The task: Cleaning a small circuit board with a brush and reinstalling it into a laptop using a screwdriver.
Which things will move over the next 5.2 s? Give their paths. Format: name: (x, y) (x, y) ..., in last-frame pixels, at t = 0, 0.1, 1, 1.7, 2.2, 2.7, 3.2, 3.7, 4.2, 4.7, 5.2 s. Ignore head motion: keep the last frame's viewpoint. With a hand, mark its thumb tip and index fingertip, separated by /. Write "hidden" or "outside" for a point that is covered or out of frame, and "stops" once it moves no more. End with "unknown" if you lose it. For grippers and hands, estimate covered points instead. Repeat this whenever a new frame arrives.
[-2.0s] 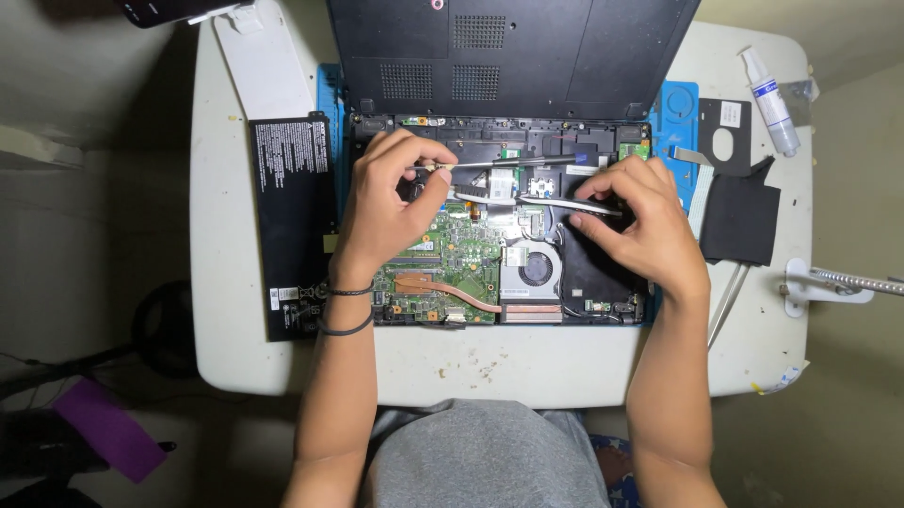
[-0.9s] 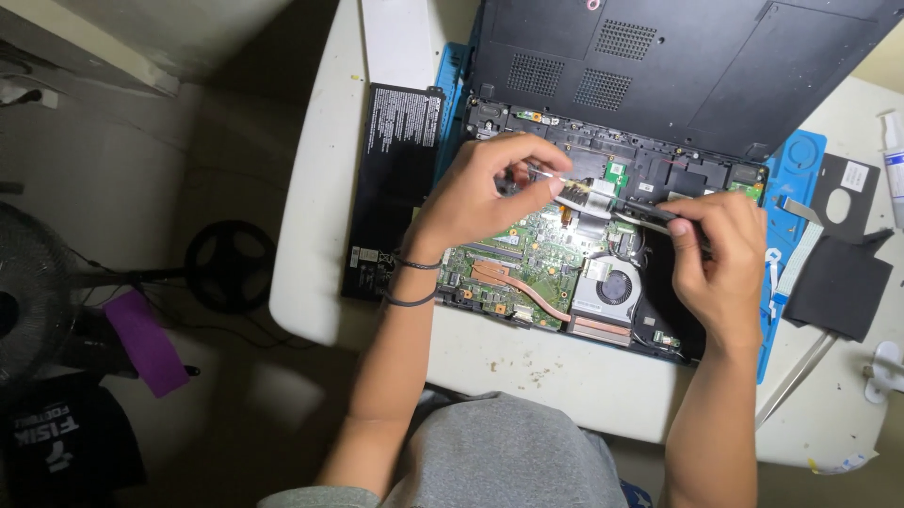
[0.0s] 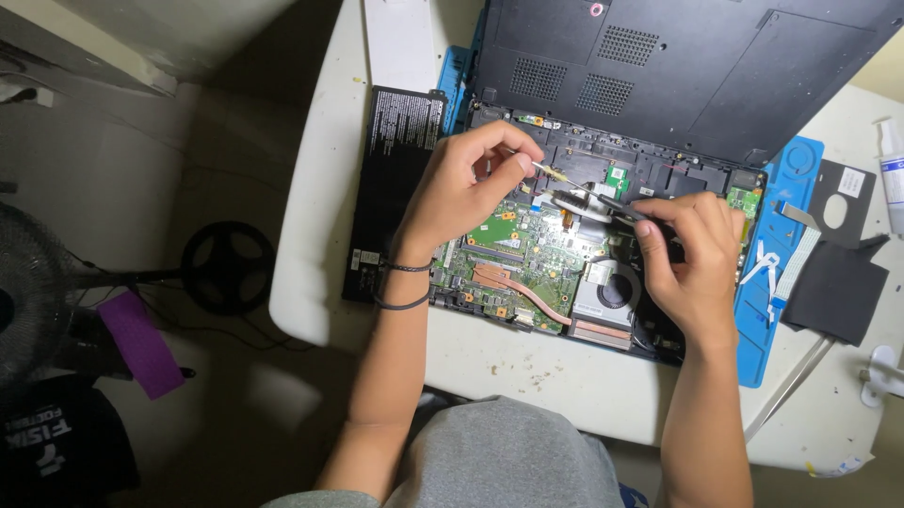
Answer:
small green circuit board: (493, 226) (493, 226) (507, 225) (572, 200) (613, 183) (591, 159) (573, 179) (594, 196) stops
white and grey toothbrush: (623, 222) (623, 222) (623, 222) (623, 222) (623, 222) (623, 222) (640, 221) (665, 214) (674, 218) (674, 219) (679, 212)
black screwdriver with blue cap: (595, 196) (599, 191) (603, 250) (641, 250) stops
left hand: (530, 158)/(538, 169) (519, 158)/(532, 158) (492, 228)/(509, 217) (560, 191)/(572, 183) (590, 183)/(584, 171) (571, 156)/(568, 156) (560, 158)/(555, 157) (578, 177)/(594, 166) (585, 182)/(593, 174) (569, 171)/(595, 174) (577, 179)/(586, 171)
right hand: (642, 220)/(637, 212) (661, 215)/(648, 213) (664, 260)/(651, 249) (624, 222)/(626, 202) (625, 203)/(638, 185) (620, 253)/(630, 236) (640, 226)/(647, 220) (674, 211)/(662, 207) (686, 214)/(677, 215) (682, 216)/(677, 222) (701, 211)/(692, 221)

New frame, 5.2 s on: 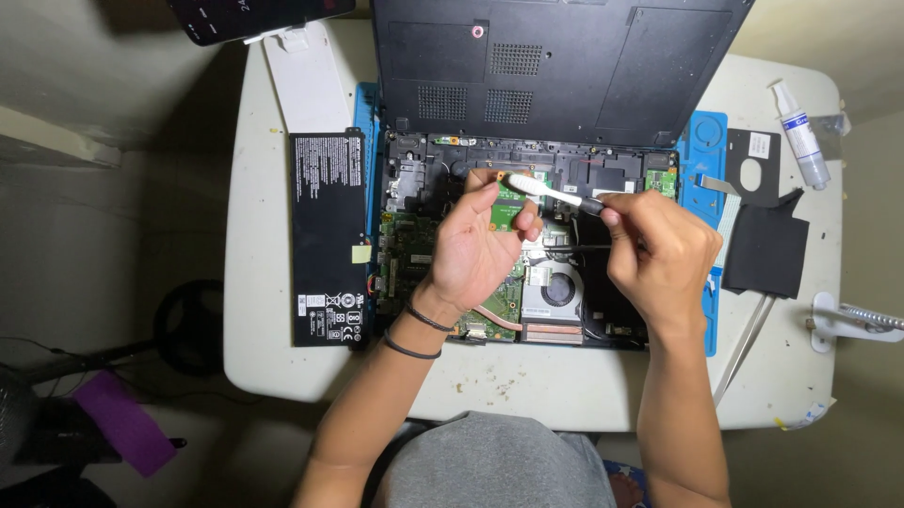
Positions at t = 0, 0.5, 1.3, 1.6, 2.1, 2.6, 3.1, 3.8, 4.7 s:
white and grey toothbrush: (593, 206) (597, 208) (572, 236) (570, 240) (589, 227) (596, 224) (572, 224) (582, 214) (597, 207)
left hand: (494, 190)/(500, 182) (499, 191)/(504, 185) (487, 181)/(531, 146) (487, 179)/(535, 153) (493, 180)/(531, 155) (492, 176)/(526, 143) (492, 182)/(530, 153) (492, 179)/(534, 136) (487, 177)/(525, 137)
right hand: (611, 201)/(605, 212) (613, 206)/(607, 218) (582, 229)/(583, 239) (580, 233)/(581, 243) (596, 223)/(596, 230) (607, 218)/(596, 219) (578, 220)/(573, 222) (596, 212)/(591, 214) (619, 209)/(615, 209)

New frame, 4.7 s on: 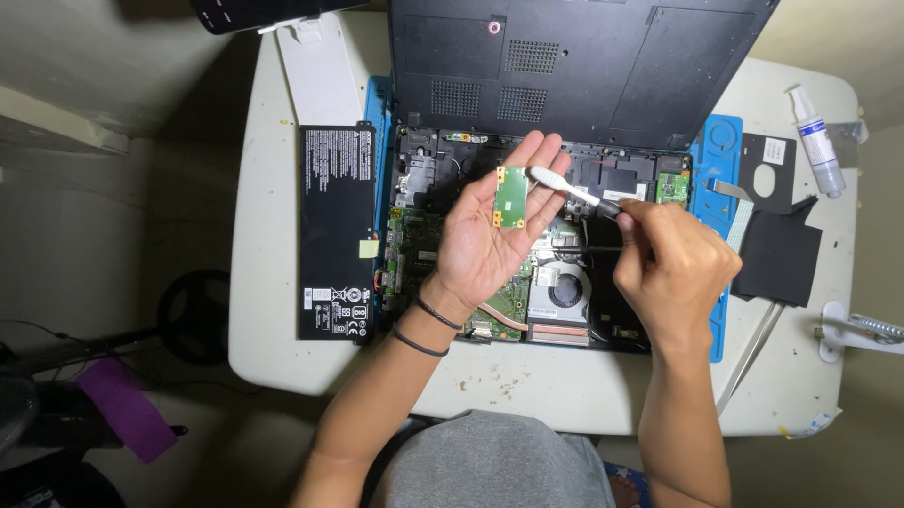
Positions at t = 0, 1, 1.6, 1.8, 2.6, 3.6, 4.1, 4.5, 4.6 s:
small green circuit board: (510, 198) (493, 186) (514, 196) (534, 196) (555, 212) (529, 169) (528, 167) (534, 175) (537, 178)
white and grey toothbrush: (610, 209) (641, 205) (615, 212) (656, 226) (656, 226) (608, 212) (611, 198) (649, 243) (649, 243)
left hand: (498, 175)/(537, 135) (478, 164)/(514, 128) (511, 195)/(531, 143) (527, 209)/(552, 155) (528, 218)/(559, 173) (502, 170)/(508, 153) (497, 169)/(499, 154) (501, 174)/(505, 161) (503, 175)/(508, 162)
right hand: (630, 211)/(626, 211) (667, 205)/(655, 219) (606, 208)/(605, 201) (562, 220)/(562, 201) (563, 214)/(560, 212) (574, 194)/(589, 170) (605, 189)/(608, 193) (566, 193)/(579, 165) (557, 195)/(573, 163)

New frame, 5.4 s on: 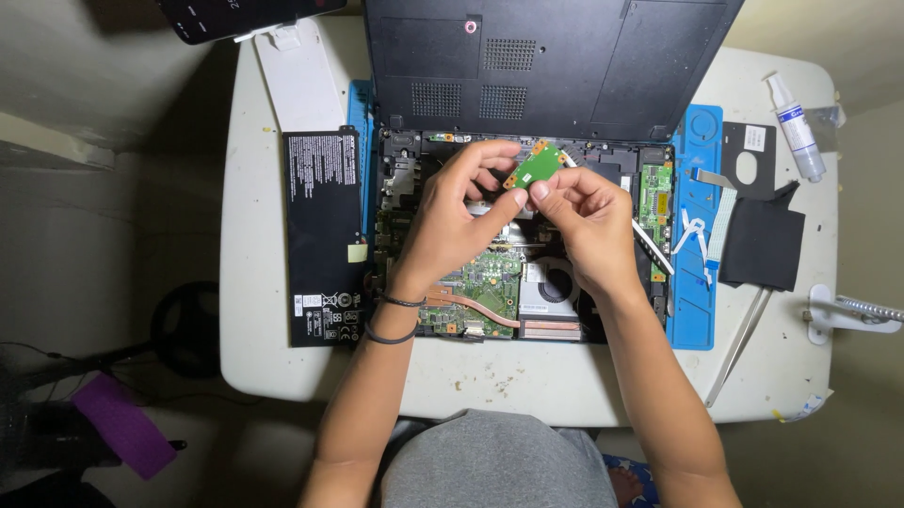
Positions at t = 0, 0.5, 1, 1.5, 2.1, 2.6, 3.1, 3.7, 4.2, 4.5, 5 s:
small green circuit board: (535, 168) (517, 174) (532, 153) (503, 156) (500, 152) (499, 153) (503, 152) stops
left hand: (522, 195)/(515, 150) (496, 174)/(517, 156) (461, 161)/(470, 139) (474, 175)/(477, 158) (479, 170)/(482, 153) (482, 172)/(483, 159) (483, 172)/(480, 152) (489, 175)/(482, 155) stops
right hand: (530, 182)/(534, 185) (535, 185)/(536, 151) (550, 172)/(557, 143) (523, 170)/(527, 142) (520, 166)/(518, 146) (520, 162)/(511, 149) (518, 165)/(519, 148) (535, 165)/(548, 153) (541, 167)/(545, 160) (533, 164)/(539, 159) (529, 162)/(537, 158)

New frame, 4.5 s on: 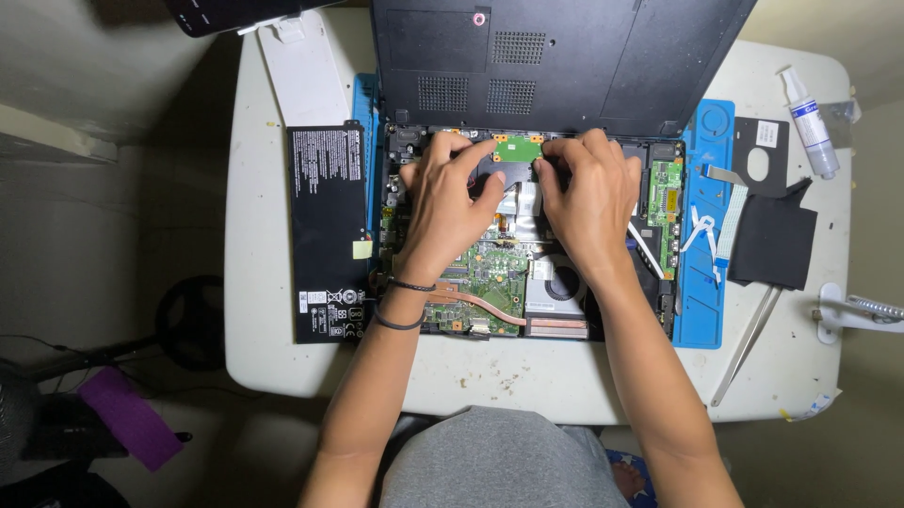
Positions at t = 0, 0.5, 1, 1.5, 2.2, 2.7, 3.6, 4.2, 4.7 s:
white and grey toothbrush: (633, 231) (633, 231) (633, 231) (633, 231) (633, 231) (633, 231) (611, 198) (602, 195) (602, 195)
black screwdriver with blue cap: (545, 240) (545, 240) (545, 240) (545, 240) (545, 240) (545, 240) (545, 240) (545, 240) (563, 218)
left hand: (499, 177)/(493, 150) (497, 174)/(492, 152) (499, 175)/(493, 150) (497, 174)/(492, 146) (500, 172)/(491, 145) (503, 174)/(496, 145) (484, 179)/(495, 162) (479, 212)/(501, 214) (499, 238)/(510, 225)
right hand: (541, 161)/(547, 155) (536, 159)/(545, 154) (535, 159)/(548, 155) (534, 161)/(541, 143) (531, 156)/(537, 140) (544, 164)/(534, 143) (598, 188)/(610, 181) (568, 252)/(579, 235) (585, 216)/(588, 216)

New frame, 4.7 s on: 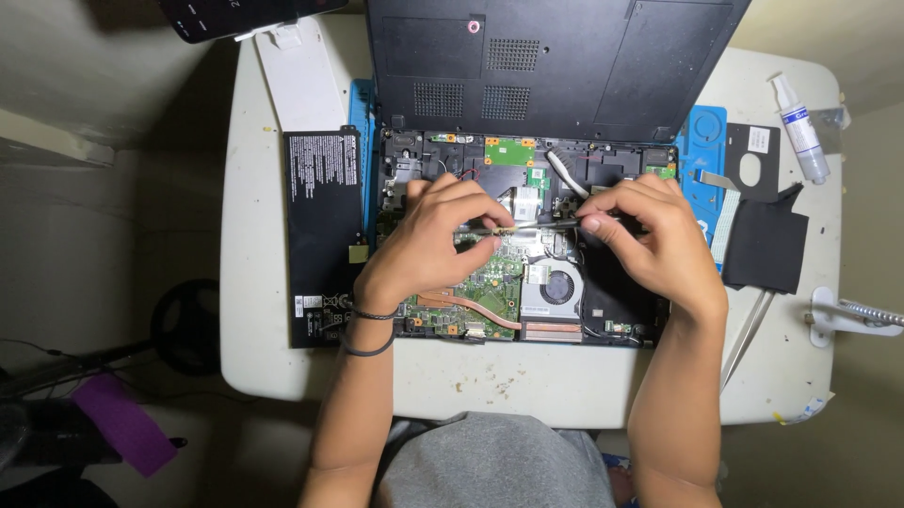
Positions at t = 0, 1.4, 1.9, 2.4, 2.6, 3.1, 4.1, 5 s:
black screwdriver with blue cap: (557, 224) (586, 203) (585, 207) (598, 209) (595, 212) (596, 212) (601, 199) (676, 196)
left hand: (495, 243)/(506, 230) (505, 224)/(514, 210) (511, 227)/(513, 211) (514, 224)/(519, 213) (513, 224)/(517, 213) (516, 227)/(520, 218) (527, 210)/(526, 210) (505, 197)/(482, 197)
right hand: (580, 221)/(583, 221) (641, 196)/(666, 174) (639, 207)/(670, 184) (642, 211)/(673, 201) (634, 214)/(670, 210) (634, 216)/(668, 215) (629, 200)/(651, 197) (735, 196)/(753, 198)

